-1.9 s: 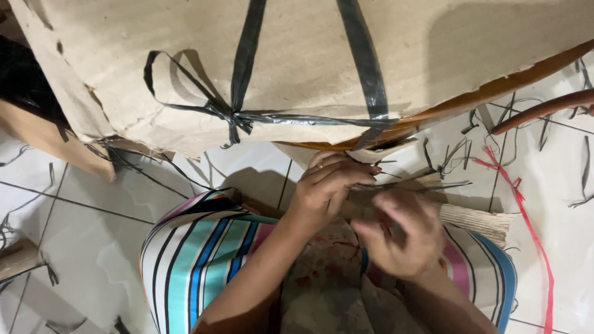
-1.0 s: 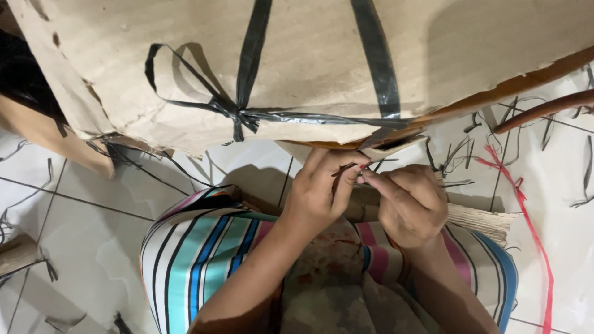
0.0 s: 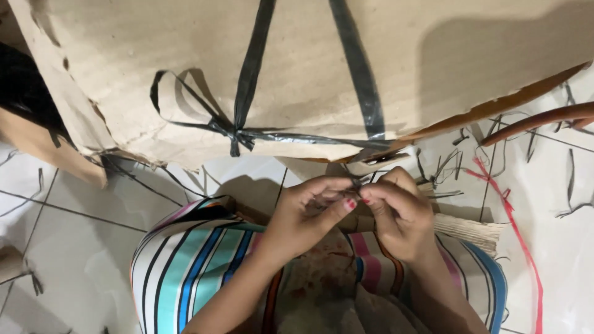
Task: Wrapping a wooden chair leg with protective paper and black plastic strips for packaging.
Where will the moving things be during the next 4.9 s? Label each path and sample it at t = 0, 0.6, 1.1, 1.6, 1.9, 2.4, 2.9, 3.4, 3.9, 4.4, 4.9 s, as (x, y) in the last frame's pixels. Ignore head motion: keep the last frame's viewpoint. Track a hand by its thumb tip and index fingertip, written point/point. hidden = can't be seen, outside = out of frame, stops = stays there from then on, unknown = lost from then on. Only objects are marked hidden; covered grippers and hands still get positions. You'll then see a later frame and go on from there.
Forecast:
black plastic strip: (357, 186) (357, 173) (359, 163) (358, 160) (363, 167) (372, 176) (367, 180) (366, 172) (358, 166) (359, 172) (360, 167)
left hand: (351, 204)/(349, 185) (317, 156)/(325, 156) (316, 147)/(314, 148) (349, 170)/(337, 152) (362, 170)/(354, 166) (361, 168)/(367, 169) (362, 176)/(372, 176) (357, 172)/(357, 163) (354, 178)/(343, 160) (347, 181)/(317, 140) (334, 165)/(300, 165)
right hand: (368, 191)/(359, 192) (377, 191)/(371, 197) (392, 179)/(384, 191) (385, 158)/(376, 174) (387, 162)/(376, 175) (391, 200)/(379, 208) (385, 193)/(375, 196) (374, 174)/(368, 176) (378, 172)/(368, 169) (369, 173)/(364, 179) (385, 167)/(383, 168)

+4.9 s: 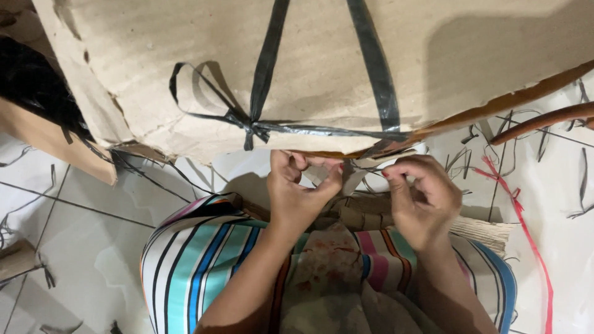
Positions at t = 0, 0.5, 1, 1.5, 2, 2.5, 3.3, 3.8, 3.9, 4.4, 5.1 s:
black plastic strip: hidden hidden (264, 139) (256, 156) (300, 203) (326, 196) (323, 164) (299, 162) (295, 161) (329, 184) (346, 197)
left hand: (337, 167)/(304, 166) (279, 241)/(275, 223) (286, 223)/(275, 224) (289, 204)/(276, 190) (298, 205)/(304, 202) (324, 192)/(323, 196) (317, 166)/(319, 161) (311, 156)/(313, 144) (309, 154)/(312, 147) (326, 180)/(334, 182) (347, 188)/(353, 187)
right hand: (387, 169)/(385, 170) (340, 225)/(344, 200) (282, 172)/(285, 158) (282, 176)/(281, 175) (322, 205)/(325, 208) (373, 218)/(376, 211) (417, 158)/(408, 150) (386, 149)/(386, 165) (387, 152)/(386, 169) (377, 181)/(371, 173) (360, 205)/(346, 202)

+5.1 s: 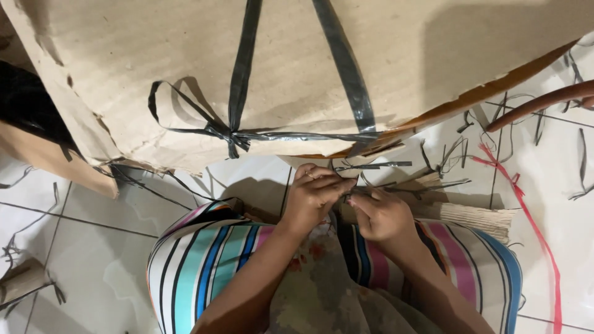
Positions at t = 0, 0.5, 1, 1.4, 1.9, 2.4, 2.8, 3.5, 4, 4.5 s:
black plastic strip: (347, 195) (348, 192) (345, 189) (343, 188) (339, 181) (338, 198) (342, 189) (347, 188) (334, 194) (342, 187)
left hand: (348, 185)/(354, 185) (349, 187)/(348, 193) (344, 189)/(343, 193) (342, 184)/(344, 187) (337, 179)/(332, 176) (337, 198)/(341, 197) (318, 179)/(324, 189) (334, 184)/(338, 193) (312, 171)/(325, 185) (334, 182)/(332, 182)
right hand: (362, 201)/(348, 199) (350, 199)/(351, 187) (346, 195)/(350, 187) (353, 191)/(346, 188) (354, 186)/(340, 182) (348, 193)/(339, 194) (371, 176)/(360, 177) (362, 178)/(359, 179) (346, 193)/(345, 196) (355, 194)/(353, 195)

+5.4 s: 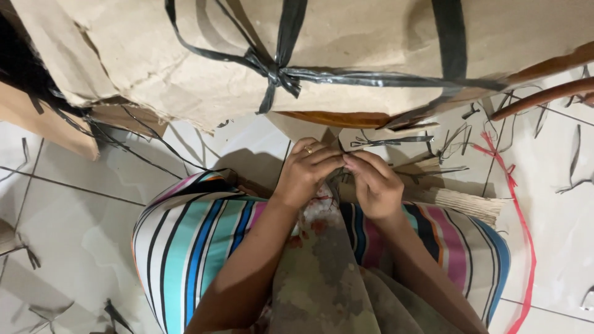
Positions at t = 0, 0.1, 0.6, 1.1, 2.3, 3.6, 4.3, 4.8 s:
black plastic strip: (343, 160) (344, 162) (341, 155) (337, 151) (344, 155) (381, 151) stops
left hand: (339, 152)/(346, 159) (337, 154)/(348, 158) (338, 150)/(339, 143) (336, 163)/(321, 130) (336, 157)/(315, 141) (379, 211)/(376, 208) (356, 207)/(339, 207) (359, 207)/(348, 205)
right hand: (354, 163)/(342, 156) (354, 159)/(345, 159) (361, 163)/(344, 157) (356, 158)/(343, 154) (357, 154)/(352, 154) (378, 194)/(374, 192) (363, 192)/(362, 193) (368, 186)/(364, 185)

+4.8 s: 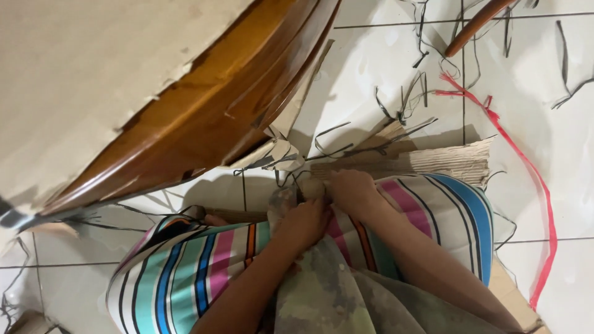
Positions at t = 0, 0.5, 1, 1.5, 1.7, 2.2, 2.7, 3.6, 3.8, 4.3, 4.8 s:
black plastic strip: (299, 178) (306, 177) (342, 149) (332, 172) (323, 174) (318, 155) (292, 183) hidden hidden hidden hidden
left hand: (327, 211)/(320, 211) (330, 213)/(334, 206) (341, 224)/(331, 209) (297, 200)/(285, 185) (303, 175)/(281, 141) (303, 164)/(288, 140) (266, 188)/(259, 186) (177, 170)/(167, 161) (165, 171)/(151, 153) (177, 161)/(164, 143) (150, 157)/(140, 145)
right hand: (340, 186)/(339, 185) (332, 178)/(335, 176) (358, 139)/(355, 141) (343, 153)/(344, 157) (338, 154)/(340, 154) (337, 152)/(337, 151) (303, 183)/(302, 181) (162, 173)/(145, 169) (138, 177)/(121, 161) (167, 185)/(170, 183) (123, 166)/(108, 170)

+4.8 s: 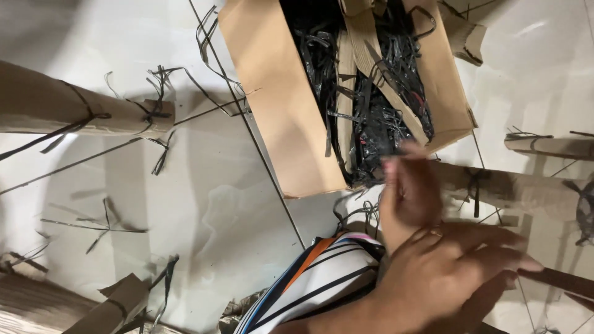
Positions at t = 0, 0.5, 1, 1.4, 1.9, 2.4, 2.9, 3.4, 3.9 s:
open cardboard box of black strips: (357, 83) (357, 83) (357, 83) (345, 87) (351, 82) (254, 125) stops
bunch of black plastic strips: hidden hidden hidden hidden hidden (250, 182) (255, 186) (434, 156) (509, 295)
left hand: (507, 272)/(529, 265) (505, 289)/(538, 284) (493, 277)/(513, 272) (499, 279)/(526, 279) (503, 288)/(537, 292) (482, 308)/(508, 289) (484, 299)/(515, 297) (510, 255)/(503, 233) outside
right hand: (388, 166)/(386, 158) (310, 171)/(309, 147) (294, 168)/(309, 168) (327, 184)/(323, 175) (390, 181)/(399, 189) (349, 219)/(329, 195) (288, 203)/(287, 201) (441, 195)/(437, 190) outside

